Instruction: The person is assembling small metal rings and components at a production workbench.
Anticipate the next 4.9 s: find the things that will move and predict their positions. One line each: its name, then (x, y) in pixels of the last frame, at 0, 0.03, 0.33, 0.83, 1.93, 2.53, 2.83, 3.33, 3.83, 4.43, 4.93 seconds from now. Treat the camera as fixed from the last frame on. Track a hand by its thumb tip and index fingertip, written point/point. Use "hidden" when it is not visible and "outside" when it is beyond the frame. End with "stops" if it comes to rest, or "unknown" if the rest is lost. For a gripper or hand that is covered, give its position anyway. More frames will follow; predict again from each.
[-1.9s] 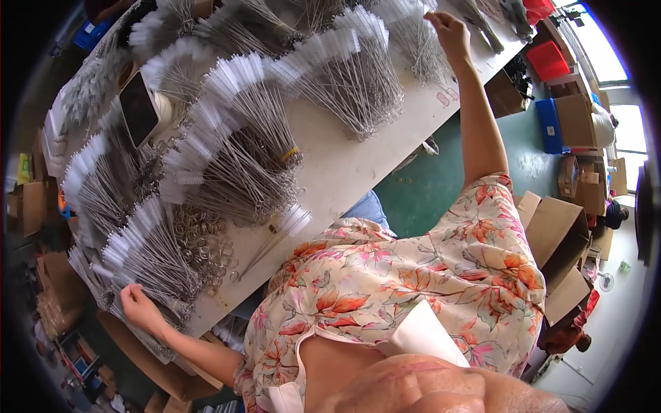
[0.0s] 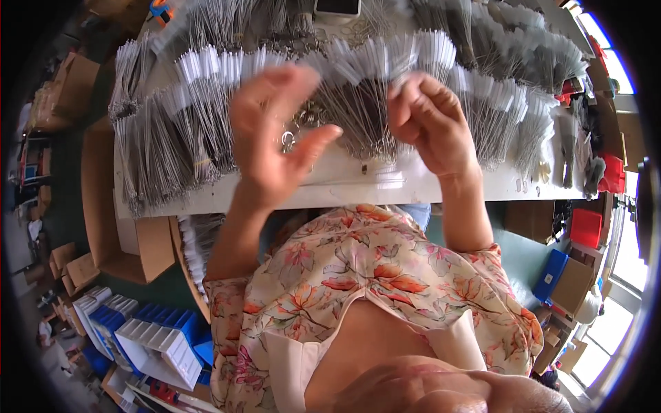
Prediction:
wire brush set on a metal ring: (353, 183) (353, 183) (353, 183) (353, 183) (320, 160) (319, 143) (312, 144) (302, 170) (221, 248) (236, 269) hidden
bunch of white-tipped wire brushes: (401, 85) (372, 99) (352, 156) (481, 195) (343, 162) (322, 151) (326, 147) (315, 179) (223, 252) (236, 269) hidden
left hand: (345, 129)/(312, 68) (331, 126)/(273, 48) (351, 172)/(350, 143) (292, 166)/(287, 160) (309, 162)/(322, 144) (309, 137)/(320, 111) (298, 132)/(308, 132) (294, 168)/(305, 160) (198, 223)/(223, 215) (239, 273)/(238, 271) (154, 177)/(171, 163)
right hand: (397, 96)/(383, 100) (388, 109)/(373, 116) (360, 156)/(355, 160) (438, 187)/(436, 185) (347, 159)/(339, 167) (335, 148)/(331, 139) (338, 147)/(332, 140) (324, 173)/(316, 164) (267, 202)/(259, 186) (317, 193)/(313, 190) (328, 178)/(321, 172)

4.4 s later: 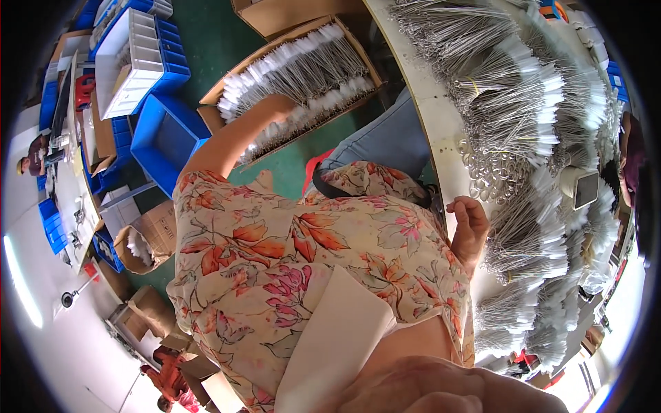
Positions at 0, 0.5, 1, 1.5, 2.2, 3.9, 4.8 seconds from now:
bunch of white-tipped wire brushes: hidden hidden hidden hidden (578, 107) (511, 285) (481, 301)
left hand: (291, 117)/(290, 115) (531, 88)/(524, 94) outside (609, 107)/(600, 100) (577, 111)/(570, 102) (537, 282)/(547, 286) (496, 228)/(505, 233)
right hand: (458, 205)/(456, 199) (487, 221)/(489, 212) (582, 248)/(581, 244) (586, 209)/(582, 215) (572, 238)/(572, 238) (557, 284)/(558, 270) (472, 275)/(469, 271)

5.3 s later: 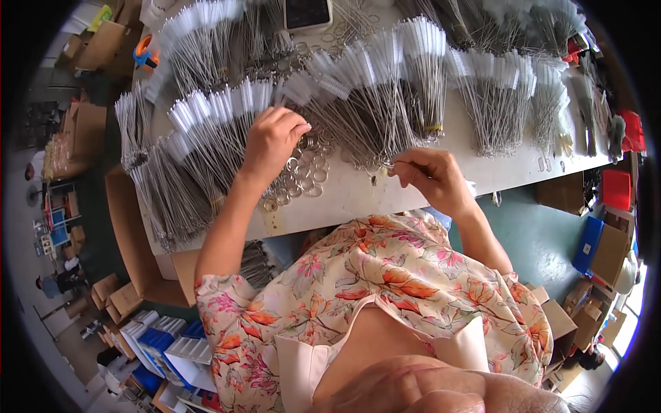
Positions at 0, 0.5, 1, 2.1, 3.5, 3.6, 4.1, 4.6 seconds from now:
bunch of white-tipped wire brushes: (429, 178) (364, 147) (328, 154) (332, 178) (321, 178) (321, 183) (377, 189) (366, 195)
metal ring: hidden (318, 130) (325, 143) (319, 164) (316, 175) (315, 176) (319, 214) (305, 220)
left hand: (307, 128)/(299, 124) (306, 125)/(301, 129) (318, 140)/(317, 133) (318, 170)/(316, 146) (311, 179)/(310, 157) (309, 176)/(309, 155) (239, 142)/(237, 138) (230, 112)/(225, 114)
right hand: (400, 169)/(393, 169) (340, 141)/(335, 135) (335, 155)/(330, 154) (345, 182)/(337, 177) (330, 176)/(327, 174) (331, 177)/(330, 173) (333, 211)/(329, 207) (363, 101)/(364, 100)

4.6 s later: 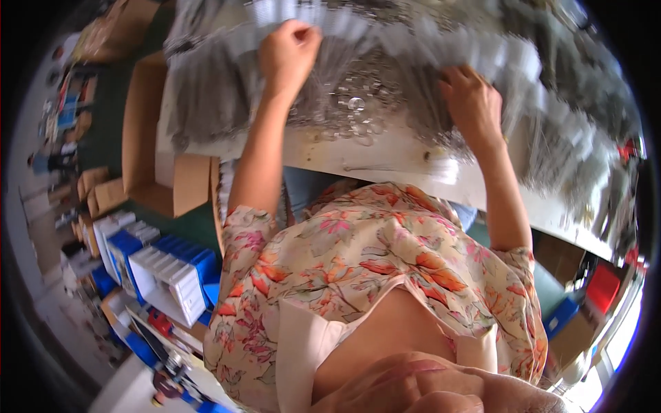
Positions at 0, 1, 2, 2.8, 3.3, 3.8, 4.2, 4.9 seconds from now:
bunch of white-tipped wire brushes: (405, 169) (405, 169) (405, 169) (405, 169) (405, 169) (405, 169) (405, 169) (383, 142)
metal ring: (346, 167) (346, 167) (346, 167) (346, 167) (346, 167) (346, 167) (346, 167) (390, 141)
bunch of white-tipped wire brushes: hidden hidden (320, 46) (364, 123) (407, 104) (435, 178) (493, 205) (401, 154)
left hand: (313, 30)/(304, 30) (186, 89)/(183, 90) (325, 40)/(344, 48) (403, 81)/(405, 57) (447, 133)/outside (424, 176)/(430, 160) (327, 154)/(322, 147) (369, 133)/(387, 129)
right hand: (448, 81)/(449, 81) (551, 123)/(554, 127) (618, 168)/(617, 168) (453, 56)/(422, 54) (431, 106)/(419, 100) (444, 172)/(437, 178) (460, 187)/(458, 180) (408, 151)/(399, 159)

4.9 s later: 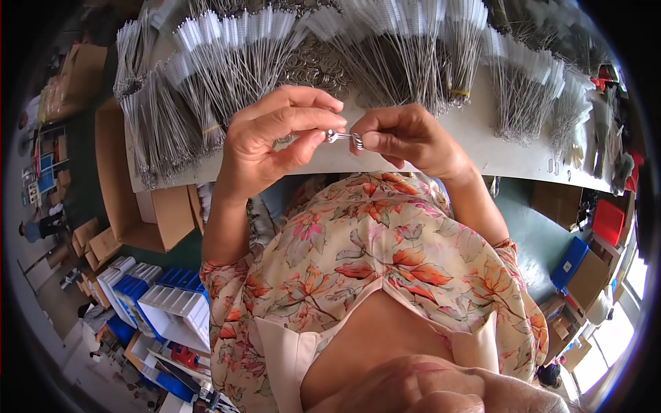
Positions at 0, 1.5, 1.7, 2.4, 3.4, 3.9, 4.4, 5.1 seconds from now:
bunch of white-tipped wire brushes: (335, 135) (333, 107) (334, 111) (244, 178) hidden hidden hidden hidden
metal ring: (336, 135) (332, 102) (327, 107) (202, 205) hidden hidden hidden hidden
bunch of white-tipped wire brushes: (357, 142) (344, 110) (344, 124) (236, 215) hidden hidden hidden hidden
left hand: (315, 130)/(332, 121) (319, 98)/(326, 89) (312, 100)/(328, 94) (188, 178)/(211, 162) (278, 200)/(273, 198) (140, 20)/(149, 19) (141, 34)/(143, 39) outside
right hand: (363, 138)/(357, 148) (358, 110)/(348, 104) (355, 117)/(346, 110) (314, 147)/(306, 133) (336, 142)/(332, 139) (479, 32)/(471, 23) outside unknown

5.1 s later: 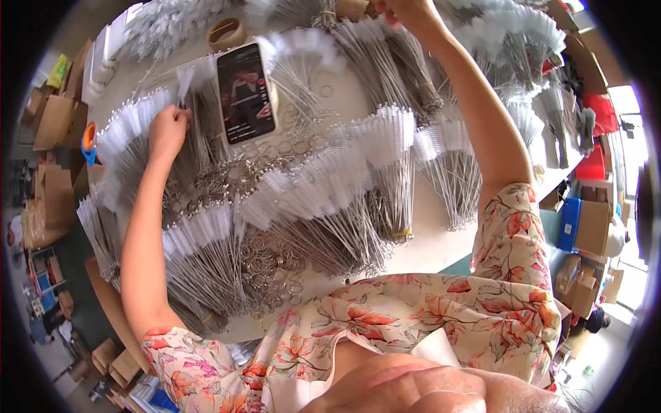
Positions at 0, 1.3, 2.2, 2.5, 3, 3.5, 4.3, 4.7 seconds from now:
bunch of white-tipped wire brushes: (184, 98) (144, 268) (294, 268) (332, 315) (456, 236) (384, 298) (316, 307) (353, 311)
metal ring: hidden hidden hidden hidden hidden hidden (281, 304) (302, 322)
left hand: (187, 110)/(182, 118) (144, 280)/(159, 264) (314, 266)/(309, 257) (343, 297)/(336, 296) (346, 290)/(345, 279) (347, 311)/(339, 309) (268, 310)/(277, 302) (294, 325)/(289, 311)
right hand: outside (428, 26)/(432, 24) (296, 303)/(278, 278) (350, 239)/(326, 250) (411, 251)/(411, 249) (363, 306)/(362, 304) (323, 312)/(319, 308) (324, 325)/(311, 326)

